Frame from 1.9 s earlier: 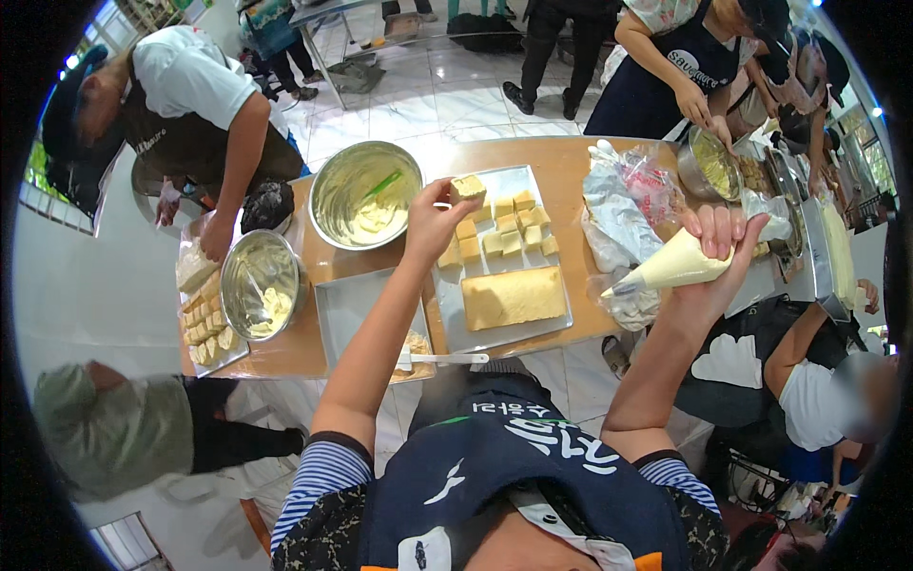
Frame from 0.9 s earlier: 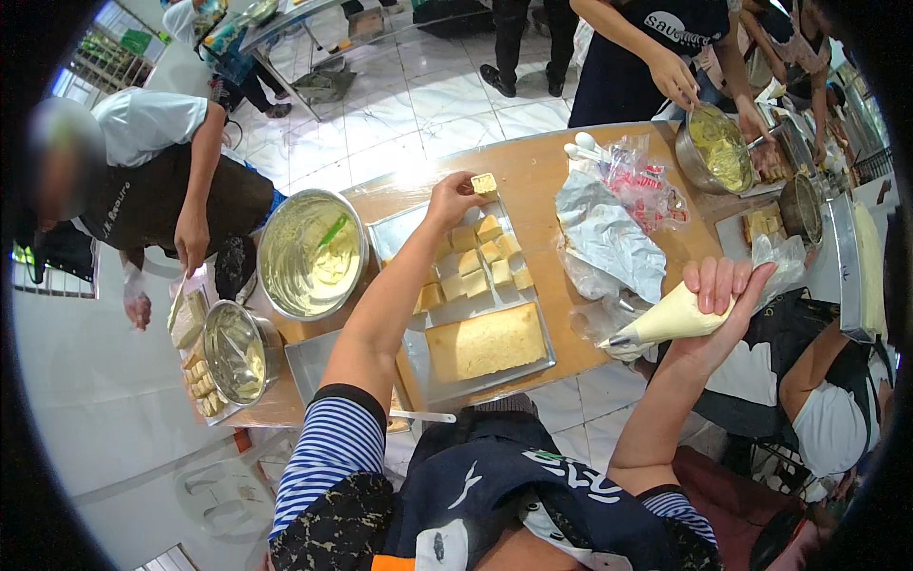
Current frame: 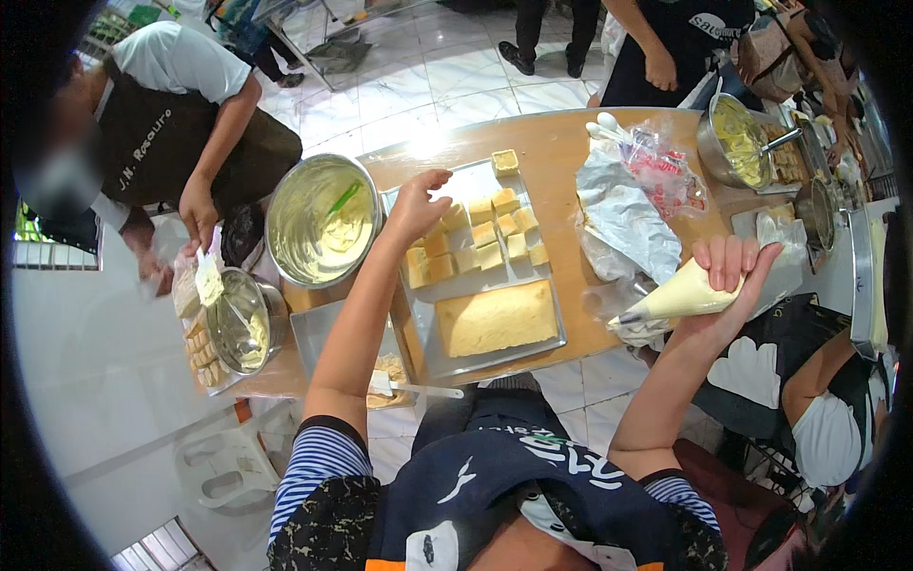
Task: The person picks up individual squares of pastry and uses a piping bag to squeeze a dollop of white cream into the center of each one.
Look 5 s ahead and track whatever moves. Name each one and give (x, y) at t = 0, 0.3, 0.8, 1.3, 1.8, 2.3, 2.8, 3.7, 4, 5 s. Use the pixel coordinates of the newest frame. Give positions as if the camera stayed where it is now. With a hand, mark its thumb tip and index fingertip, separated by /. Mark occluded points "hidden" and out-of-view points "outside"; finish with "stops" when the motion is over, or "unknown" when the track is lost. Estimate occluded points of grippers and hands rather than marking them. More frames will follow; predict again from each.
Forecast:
square of yellow cake: (454, 217) (454, 217) (456, 212) (437, 177) (431, 248) (446, 334) (454, 337) (470, 352) (471, 357) (468, 364)
piping bag of cream: (690, 290) (681, 288) (679, 289) (671, 282) (631, 290) (608, 301) (631, 257) (625, 396) (597, 419) (559, 444)
left hand: (447, 198)/(447, 174) (452, 224)/(445, 195) (453, 221)/(446, 203) (445, 194)/(441, 174) (415, 233)/(441, 204) (429, 315)/(484, 299) (462, 344)/(480, 311) (494, 366)/(491, 308) (496, 365)/(487, 308) (495, 371)/(486, 316)
right hand: (782, 248)/(750, 270) (777, 241)/(744, 266) (773, 243)/(740, 267) (771, 231)/(734, 258) (742, 215)/(699, 253) (726, 220)/(677, 266) (706, 221)/(676, 236) (799, 371)/(688, 404) (777, 402)/(660, 431) (746, 446)/(617, 461)

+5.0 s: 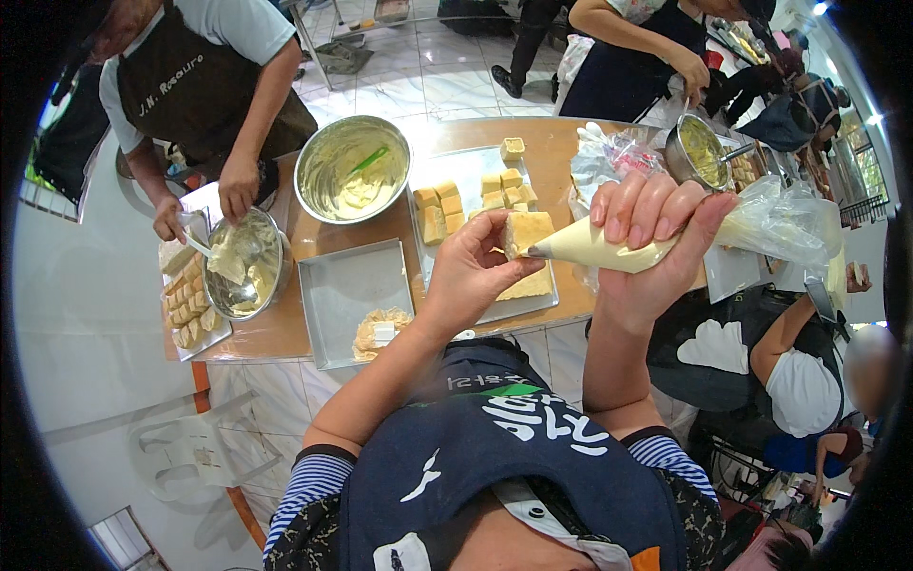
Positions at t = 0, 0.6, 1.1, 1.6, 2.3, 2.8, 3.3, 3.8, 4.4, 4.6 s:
piping bag of cream: (625, 241) (624, 241) (628, 243) (631, 248) (628, 250) (631, 247) (632, 249) (637, 250) stops
right hand: (733, 205)/(667, 236) (732, 204)/(668, 234) (737, 208)/(671, 239) (745, 213)/(674, 246) (744, 215)/(672, 247) (747, 214)/(675, 246) (746, 215)/(676, 246) (750, 218)/(682, 248) (757, 223)/(689, 249) (758, 225)/(686, 251)

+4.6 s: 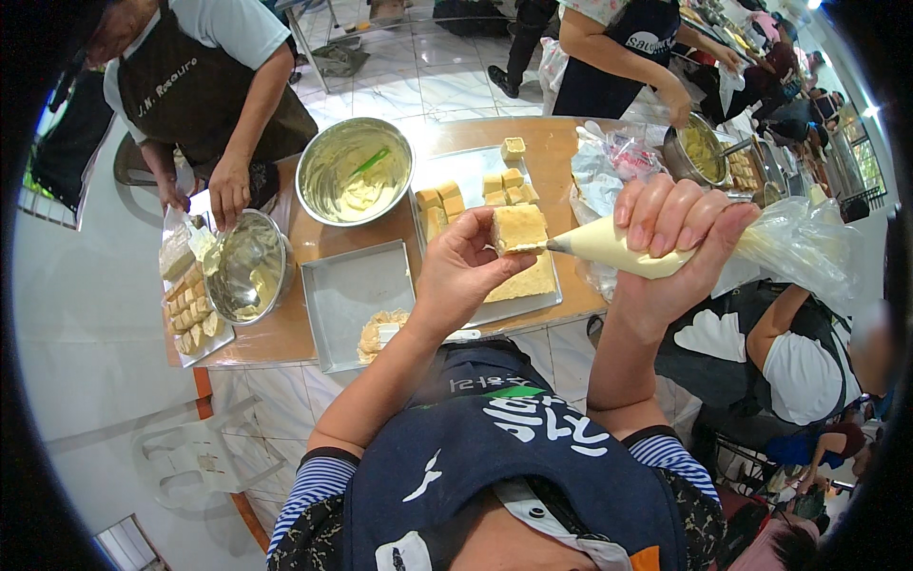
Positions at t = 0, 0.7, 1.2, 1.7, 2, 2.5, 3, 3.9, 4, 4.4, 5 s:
square of yellow cake: (521, 229) (521, 229) (524, 236) (523, 239) (524, 239) (525, 238) (528, 241) stops
piping bag of cream: (648, 244) (653, 241) (656, 244) (655, 244) (656, 241) (655, 233) (659, 233) (662, 228) (662, 227) (656, 222) (646, 220)
right hand: (757, 218)/(690, 245) (762, 215)/(697, 245) (767, 219)/(703, 247) (768, 218)/(701, 246) (766, 218)/(702, 244) (766, 211)/(703, 236) (769, 210)/(706, 235) (775, 207)/(709, 230) (774, 207)/(708, 229) (768, 196)/(701, 223) (757, 188)/(690, 222)

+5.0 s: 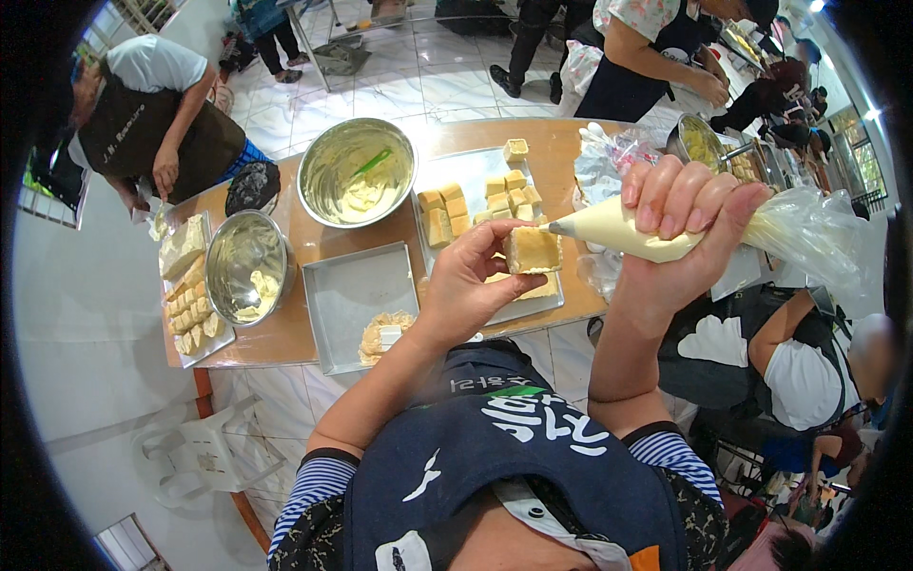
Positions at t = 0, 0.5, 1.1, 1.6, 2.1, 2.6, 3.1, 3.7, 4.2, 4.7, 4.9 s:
piping bag of cream: (655, 228) (653, 230) (642, 232) (636, 232) (645, 235) (644, 233) (652, 233) (660, 230) stops

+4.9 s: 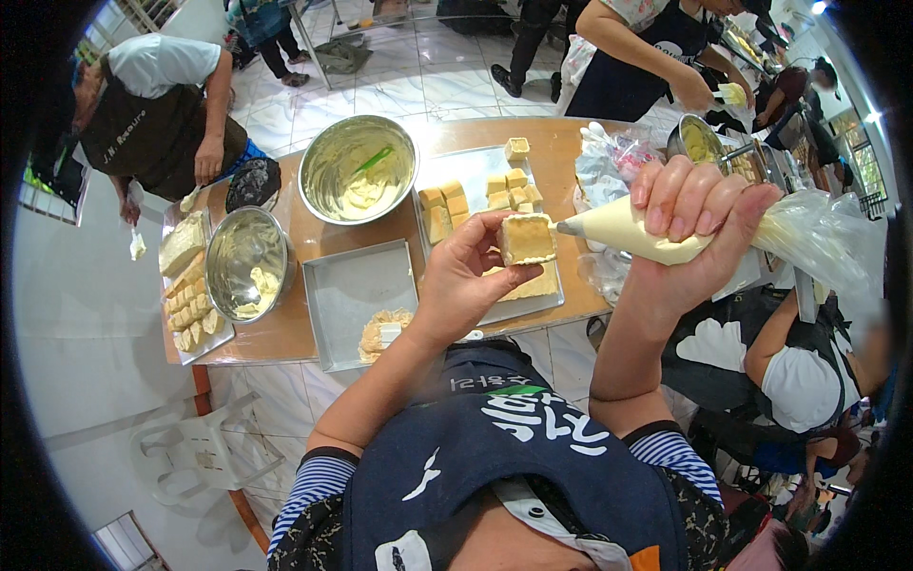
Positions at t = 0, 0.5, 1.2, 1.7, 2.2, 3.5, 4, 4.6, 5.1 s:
piping bag of cream: (663, 228) (657, 232) (651, 237) (656, 233) (627, 247) (618, 242) (618, 244) (616, 240) (616, 236)
right hand: (778, 202)/(709, 232) (773, 206)/(706, 235) (768, 210)/(698, 240) (775, 209)/(704, 236) (749, 207)/(676, 250) (736, 196)/(662, 244) (735, 195)/(664, 245) stops

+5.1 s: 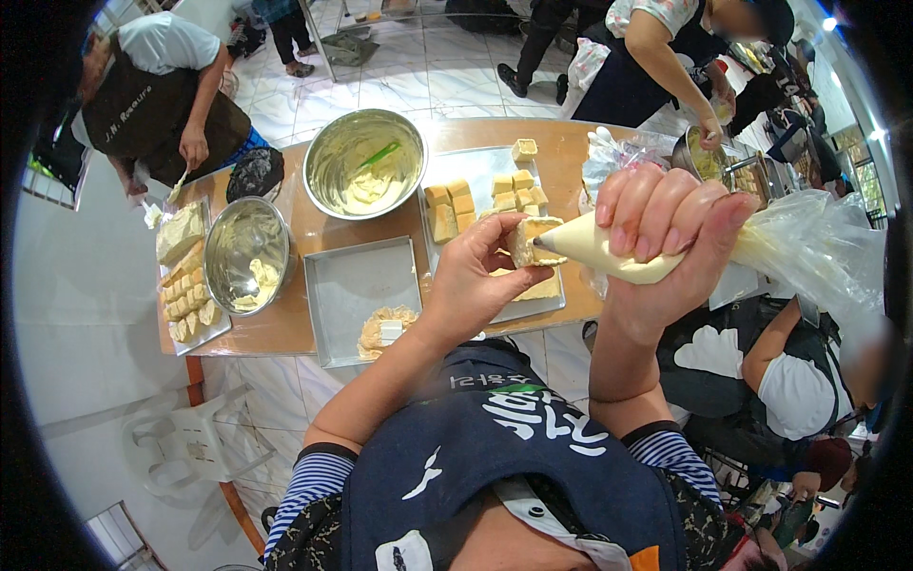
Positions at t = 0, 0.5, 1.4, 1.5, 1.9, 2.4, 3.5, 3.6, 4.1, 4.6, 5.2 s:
square of yellow cake: (539, 241) (540, 243) (543, 247) (544, 247) (541, 244) (540, 248) (517, 229) stops
piping bag of cream: (636, 244) (639, 238) (646, 238) (646, 237) (641, 250) (646, 250) (620, 231) (619, 231) (616, 233) (612, 235) (635, 213)
right hand: (749, 206)/(678, 250) (753, 202)/(682, 242) (764, 202)/(688, 242) (764, 203)/(688, 243) (757, 210)/(682, 253) (762, 213)/(690, 253) (711, 173)/(662, 220) (711, 174)/(660, 220) unknown

